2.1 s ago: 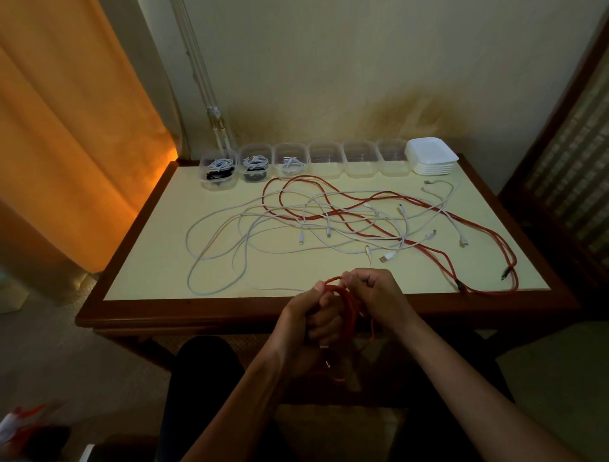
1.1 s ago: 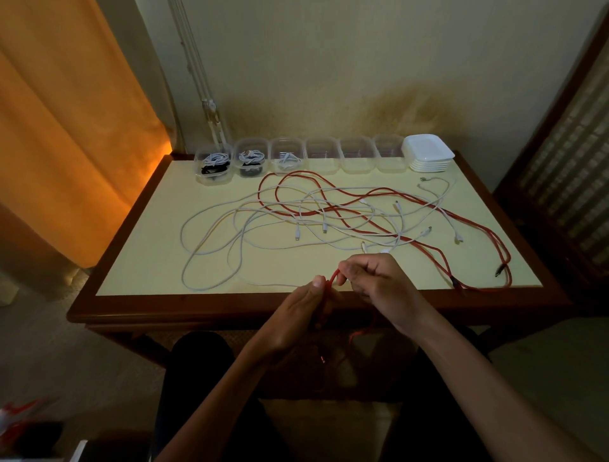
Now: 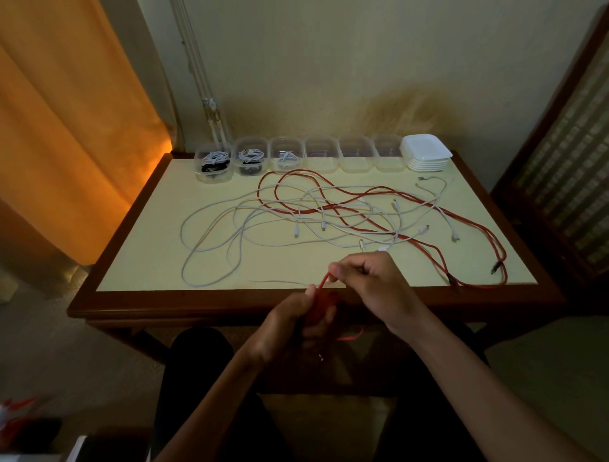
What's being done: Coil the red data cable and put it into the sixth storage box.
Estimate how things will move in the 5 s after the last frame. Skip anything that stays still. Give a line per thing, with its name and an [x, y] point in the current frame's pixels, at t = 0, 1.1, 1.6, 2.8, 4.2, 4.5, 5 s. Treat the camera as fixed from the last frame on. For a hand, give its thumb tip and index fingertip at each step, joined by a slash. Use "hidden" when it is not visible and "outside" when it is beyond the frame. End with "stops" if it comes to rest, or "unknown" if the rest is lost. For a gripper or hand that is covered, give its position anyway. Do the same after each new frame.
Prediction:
red data cable: [323, 300] [328, 284] [343, 278] [338, 287] [334, 299] [331, 289] [332, 279]
left hand: [316, 286]/[330, 324] [321, 276]/[339, 305] [335, 260]/[345, 291] [331, 265]/[337, 308] [320, 271]/[320, 308] [327, 267]/[330, 304] [325, 257]/[338, 295]
right hand: [330, 263]/[329, 283] [349, 259]/[344, 283] [350, 265]/[346, 289] [342, 266]/[345, 291] [338, 274]/[332, 311] [337, 268]/[329, 300] [341, 257]/[330, 280]

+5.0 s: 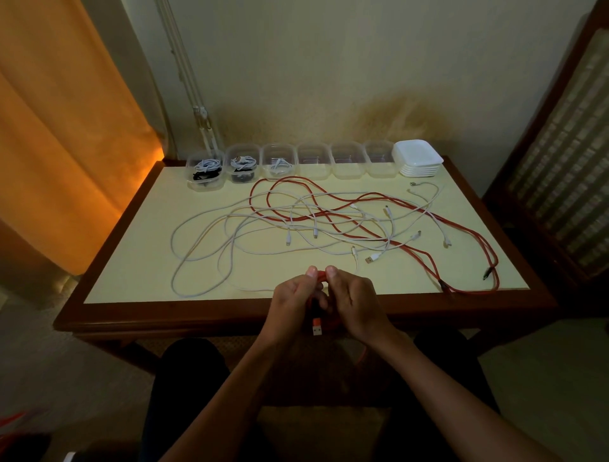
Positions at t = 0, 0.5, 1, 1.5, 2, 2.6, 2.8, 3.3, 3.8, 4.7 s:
red data cable: [321, 289] [298, 273] [318, 305] [321, 292] [317, 325] [315, 318] [320, 317] [311, 321] [302, 315] [299, 313]
left hand: [313, 267]/[327, 305] [266, 255]/[291, 272] [313, 278]/[333, 311] [307, 280]/[320, 297] [302, 292]/[297, 318] [298, 293]/[303, 312] [304, 297]/[311, 317] [285, 295]/[287, 317] [284, 296]/[281, 312] [287, 283]/[278, 309]
right hand: [330, 266]/[320, 290] [323, 295]/[313, 297] [307, 307]/[316, 302] [327, 270]/[320, 305] [334, 295]/[325, 292] [314, 319]/[319, 293] [319, 333]/[315, 304] [318, 304]/[318, 288] [311, 315]/[300, 319] [312, 316]/[308, 314]

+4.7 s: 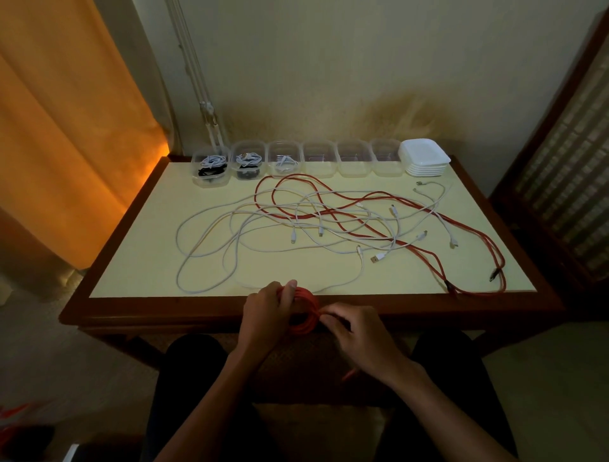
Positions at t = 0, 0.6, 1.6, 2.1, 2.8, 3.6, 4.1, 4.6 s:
red data cable: [304, 311] [322, 317] [326, 327] [327, 325] [350, 298] [325, 312] [314, 331] [309, 326]
left hand: [293, 281]/[283, 307] [318, 292]/[309, 306] [325, 294]/[299, 303] [323, 319]/[326, 332] [284, 310]/[290, 305] [298, 325]/[316, 329] [298, 304]/[306, 311] [296, 303]/[299, 299]
right hand: [318, 314]/[313, 312] [348, 314]/[339, 316] [338, 319]/[322, 309] [336, 330]/[330, 312] [367, 311]/[363, 288] [345, 315]/[333, 294] [335, 319]/[329, 316] [300, 336]/[315, 346]

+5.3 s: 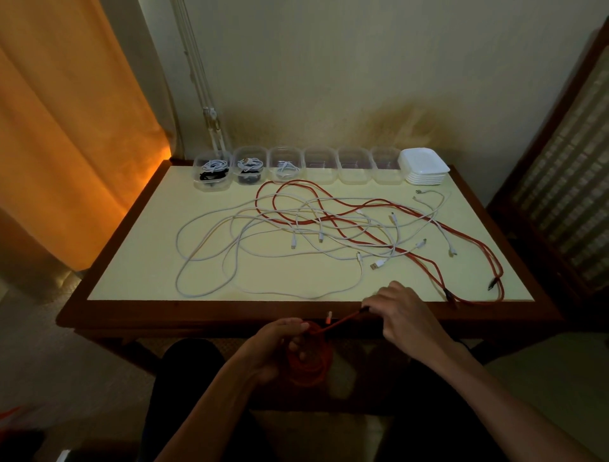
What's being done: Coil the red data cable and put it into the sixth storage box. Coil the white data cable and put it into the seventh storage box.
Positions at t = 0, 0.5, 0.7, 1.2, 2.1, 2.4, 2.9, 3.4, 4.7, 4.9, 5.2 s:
red data cable: [310, 352] [310, 332] [319, 336] [320, 334] [306, 310] [302, 277] [302, 180] [289, 153] [285, 160] stops
white data cable: [237, 241] [237, 241] [237, 241] [237, 241] [237, 241] [237, 241] [237, 241] [237, 241] [249, 225] [246, 233] [228, 200]
left hand: [311, 329]/[305, 329] [294, 306]/[291, 316] [304, 305]/[305, 323] [303, 308]/[318, 329] [288, 285]/[294, 287] [287, 256]/[293, 257] [263, 197]/[260, 197] [266, 204]/[259, 193] [216, 211]/[218, 209] [206, 232]/[204, 228] [215, 198]/[221, 200]
right hand: [382, 320]/[364, 312] [355, 340]/[348, 331] [330, 350]/[326, 359] [331, 319]/[316, 324] [321, 309]/[321, 309] [312, 271]/[314, 269] [313, 174]/[314, 173] [294, 141]/[291, 142] [308, 183]/[302, 177] [301, 195]/[297, 185] [256, 204]/[255, 181]

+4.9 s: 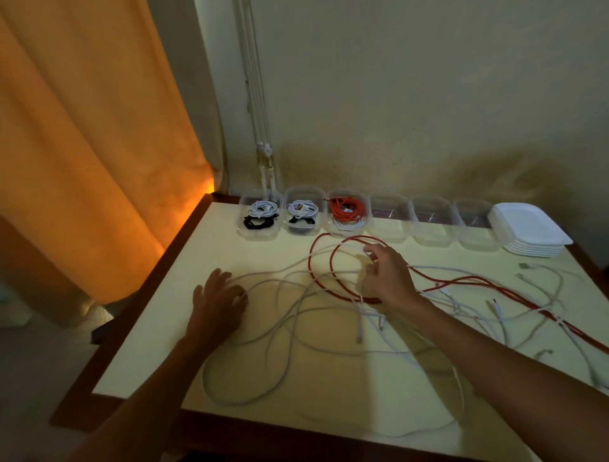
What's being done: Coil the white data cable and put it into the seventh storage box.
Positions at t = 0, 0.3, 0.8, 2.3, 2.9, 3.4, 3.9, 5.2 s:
white data cable: [295, 305] [280, 273] [365, 235] [445, 458] outside outside outside outside
left hand: [246, 300]/[244, 293] [266, 277]/[272, 275] [265, 283]/[269, 303] outside [434, 446]/[410, 384] outside outside outside
right hand: [371, 264]/[365, 248] [317, 282]/[317, 247] [493, 222]/[496, 220] outside outside [565, 461]/outside outside outside

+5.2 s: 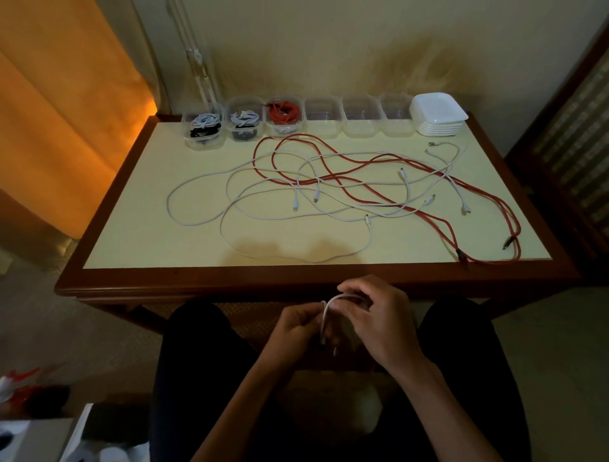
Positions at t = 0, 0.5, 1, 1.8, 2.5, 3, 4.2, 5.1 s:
white data cable: [330, 305] [336, 305] [312, 293] [335, 302] [299, 292] [335, 287] [308, 304] [343, 288]
left hand: [327, 313]/[335, 331] [337, 311]/[341, 331] [268, 265]/[283, 286] [331, 313]/[325, 334] [240, 248]/[260, 258] [329, 297]/[331, 316] [251, 273]/[282, 289] [337, 278]/[352, 313]
right hand: [334, 300]/[336, 289] [349, 293]/[338, 289] [319, 327]/[302, 315] [339, 285]/[341, 283] [320, 333]/[310, 323] [340, 274]/[336, 281] [308, 366]/[309, 356] [360, 259]/[351, 270]

